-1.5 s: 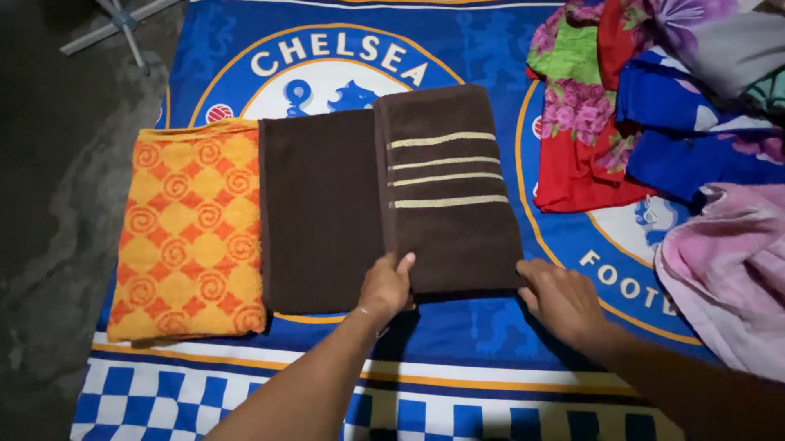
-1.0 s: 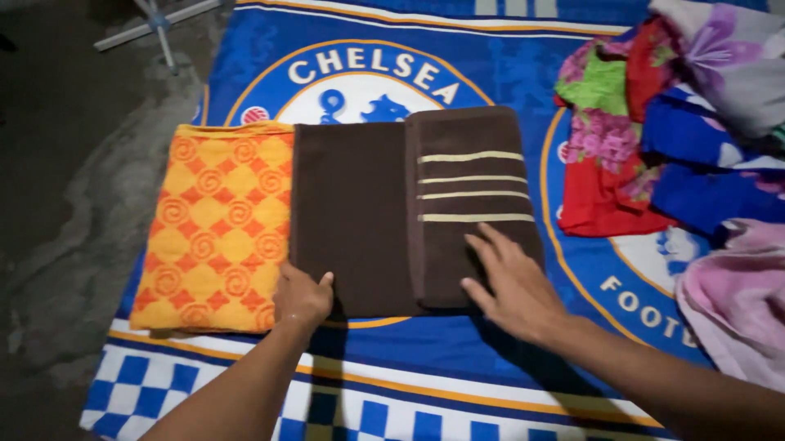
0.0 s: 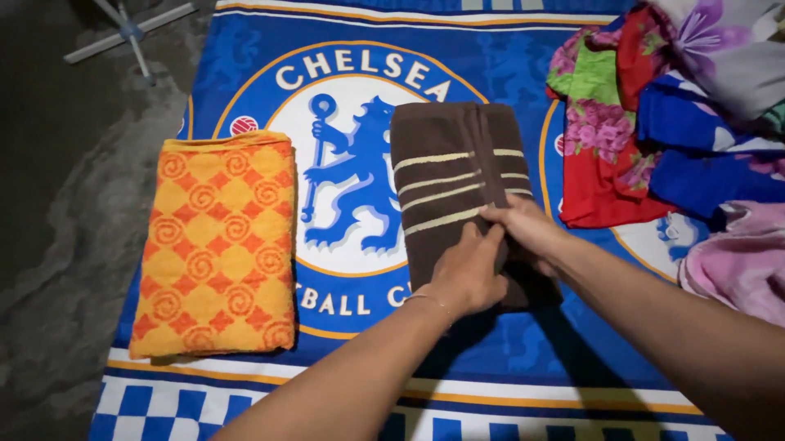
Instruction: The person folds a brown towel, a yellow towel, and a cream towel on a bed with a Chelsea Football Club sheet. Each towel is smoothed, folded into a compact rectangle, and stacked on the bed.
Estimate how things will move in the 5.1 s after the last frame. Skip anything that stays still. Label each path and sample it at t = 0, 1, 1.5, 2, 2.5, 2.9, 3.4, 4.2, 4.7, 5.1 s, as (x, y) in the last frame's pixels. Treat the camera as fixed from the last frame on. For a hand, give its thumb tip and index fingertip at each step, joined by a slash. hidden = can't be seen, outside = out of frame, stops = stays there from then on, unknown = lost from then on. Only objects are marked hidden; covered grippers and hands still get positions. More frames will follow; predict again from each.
dark brown striped towel: (469, 202) (480, 196) (435, 234) (390, 307) (232, 271) (197, 235) (219, 241) (214, 216) stops
left hand: (505, 283)/(502, 220) (415, 167)/(457, 174) (441, 243)/(446, 247) (350, 310)/(367, 304) (154, 277)/(203, 270) (130, 224)/(167, 221) (165, 253)/(156, 250) (192, 303)/(193, 258) (218, 305)/(191, 256) (384, 330)/(353, 272)
right hand: (481, 208)/(473, 201) (461, 286)/(438, 205) (488, 289)/(504, 253) (442, 275)/(420, 289) (263, 257)/(268, 254) (213, 227)/(241, 221) (224, 259)/(279, 243) (213, 330)/(231, 273) (254, 344)/(261, 278) (428, 367)/(437, 295)

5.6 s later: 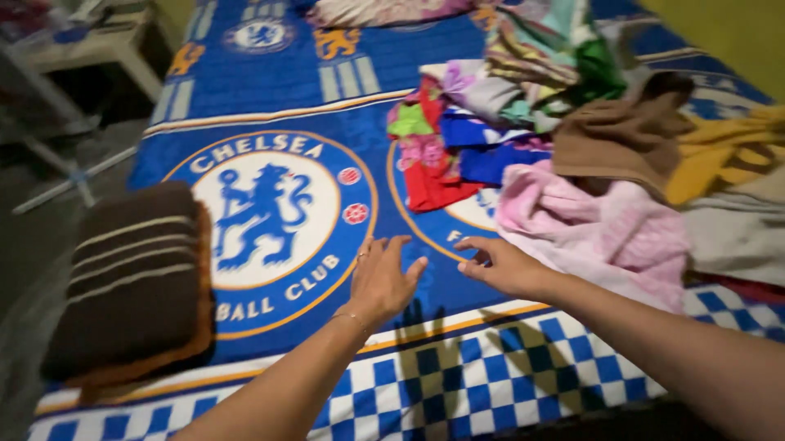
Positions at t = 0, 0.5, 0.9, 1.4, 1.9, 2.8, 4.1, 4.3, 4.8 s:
yellow towel with horse logo: (730, 153) (730, 153) (730, 153) (724, 152) (746, 149) (778, 162) (430, 262) (410, 261) (348, 236)
left hand: (423, 260)/(406, 235) (543, 239)/(528, 230) (641, 193)/(621, 185) (706, 177)/(690, 188) (784, 113)/outside (744, 90)/(757, 99) (329, 245)/(348, 242) (276, 212)/(305, 216) (210, 201)/(201, 199)
right hand: (461, 270)/(454, 250) (579, 259)/(567, 249) (678, 189)/(681, 160) (723, 170)/(726, 157) outside (763, 76)/(720, 81) (396, 252)/(408, 242) (469, 277)/(469, 224) (483, 124)/(490, 122)

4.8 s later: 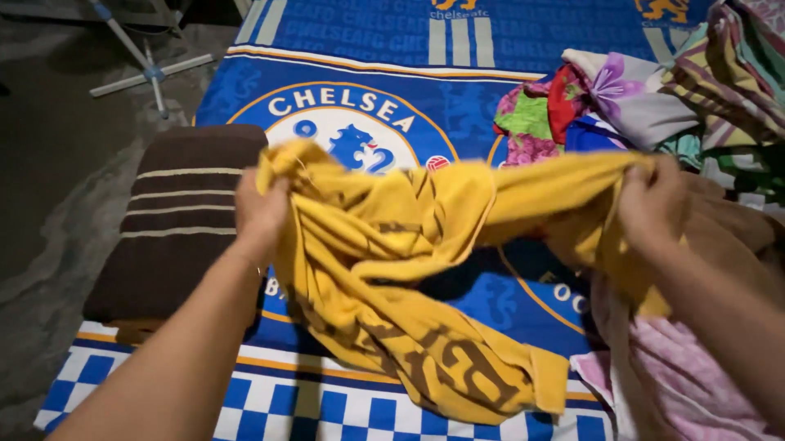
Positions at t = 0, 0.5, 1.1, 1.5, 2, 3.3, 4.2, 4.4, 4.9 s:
yellow towel with horse logo: (423, 257) (453, 237) (465, 241) (455, 226) (444, 147) (412, 263) (488, 288) (547, 296) (626, 343)
pink towel: (687, 367) (687, 367) (687, 367) (687, 367) (687, 367) (687, 367) (678, 410) (733, 396) outside
light brown towel: (724, 239) (724, 239) (724, 239) (724, 239) (724, 239) (724, 239) (685, 257) (690, 249) outside
left hand: (284, 182)/(275, 176) (442, 215)/(450, 217) (438, 266)/(445, 253) (340, 223)/(337, 194) (222, 38)/(236, 37) (540, 249)/(542, 254) (631, 326)/(621, 328) (697, 374)/(658, 364) outside
right hand: (637, 169)/(646, 168) (526, 193)/(495, 241) (549, 172)/(517, 176) (658, 98)/(625, 96) (681, 78)/(647, 78) (589, 232)/(539, 256) (653, 348)/(698, 265) (704, 313)/(701, 285) outside

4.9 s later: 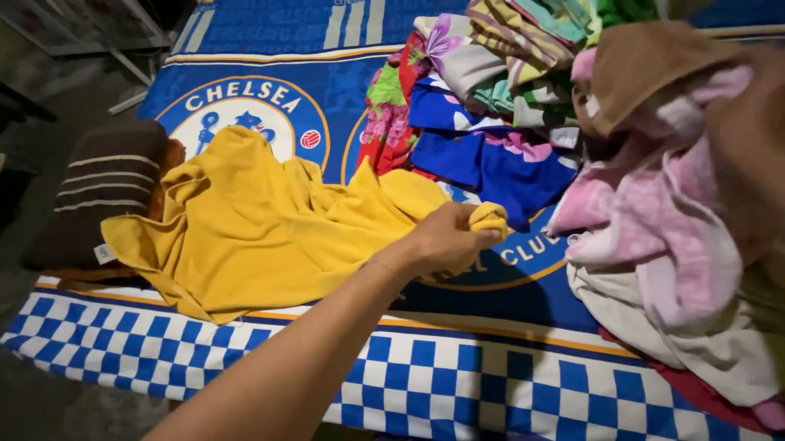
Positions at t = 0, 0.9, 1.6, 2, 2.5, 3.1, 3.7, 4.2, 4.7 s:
yellow towel with horse logo: (288, 227) (351, 214) (306, 223) (249, 220) (240, 214) (228, 215) (221, 216) (248, 201) (241, 198)
pink towel: (656, 220) (629, 203) stops
light brown towel: (650, 67) (658, 112) stops
left hand: (499, 237)/(497, 235) (516, 236)/(526, 236) (310, 245)/(313, 244) (153, 241)/(154, 237) (155, 227)/(145, 221) (177, 212)/(181, 219) (181, 205)/(197, 211) (132, 139)/(151, 149) (31, 160)/(46, 165)
right hand: (667, 169)/(694, 137) (582, 69)/(564, 70) (434, 118)/(426, 121) (255, 165)/(262, 175) (190, 197)/(201, 203) (180, 207)/(191, 204) (149, 213)/(156, 203) (283, 213)/(295, 189) (413, 214)/(428, 202)

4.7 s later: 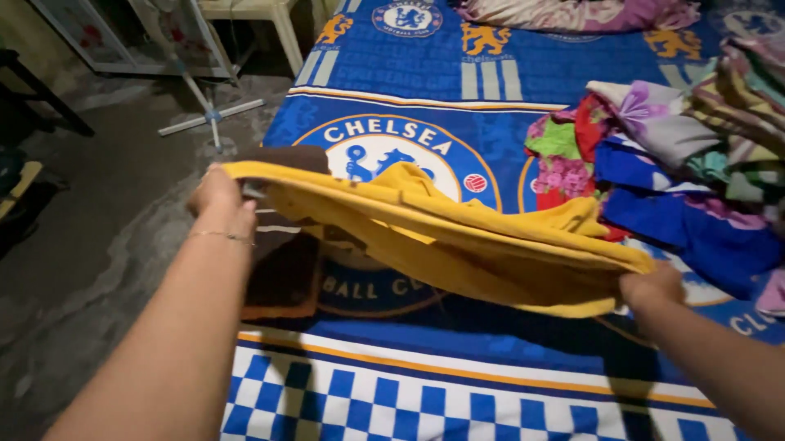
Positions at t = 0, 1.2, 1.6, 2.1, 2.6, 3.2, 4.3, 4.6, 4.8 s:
yellow towel with horse logo: (442, 239) (493, 270) (518, 232) (521, 127) (534, 175) (533, 257) (540, 265) (580, 277) (600, 258)
left hand: (216, 165)/(222, 173) (329, 274)/(325, 313) (299, 221)/(308, 237) (301, 73)/(316, 87) (333, 185)/(333, 198) (334, 275)/(319, 279) (326, 318)/(320, 334) (476, 317)/(458, 328) (580, 337)/(560, 334)
right hand: (622, 280)/(633, 267) (712, 195)/(690, 199) outside/(771, 208) (782, 20)/outside (766, 123)/(760, 119) (731, 321)/(733, 313) outside (662, 312)/(654, 312) (561, 294)/(545, 293)

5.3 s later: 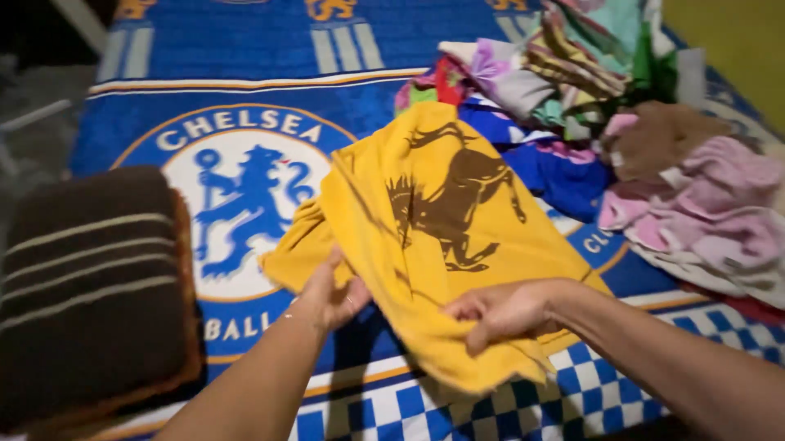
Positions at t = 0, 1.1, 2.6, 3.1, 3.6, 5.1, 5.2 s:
yellow towel with horse logo: (435, 245) (431, 221) (413, 220) (416, 229) (408, 216) (406, 235) (415, 240)
left hand: (340, 246)/(368, 263) (301, 240)/(305, 219) (235, 206)/(252, 215) (254, 199)/(262, 190) (263, 198)/(254, 181) (224, 242)/(209, 231) (260, 268)/(248, 252)
right hand: (473, 358)/(438, 351) (345, 252)/(343, 253) (364, 231)/(364, 229) (347, 173)/(352, 179) (289, 206)/(280, 167) (370, 264)/(372, 245) (388, 278)/(391, 255)

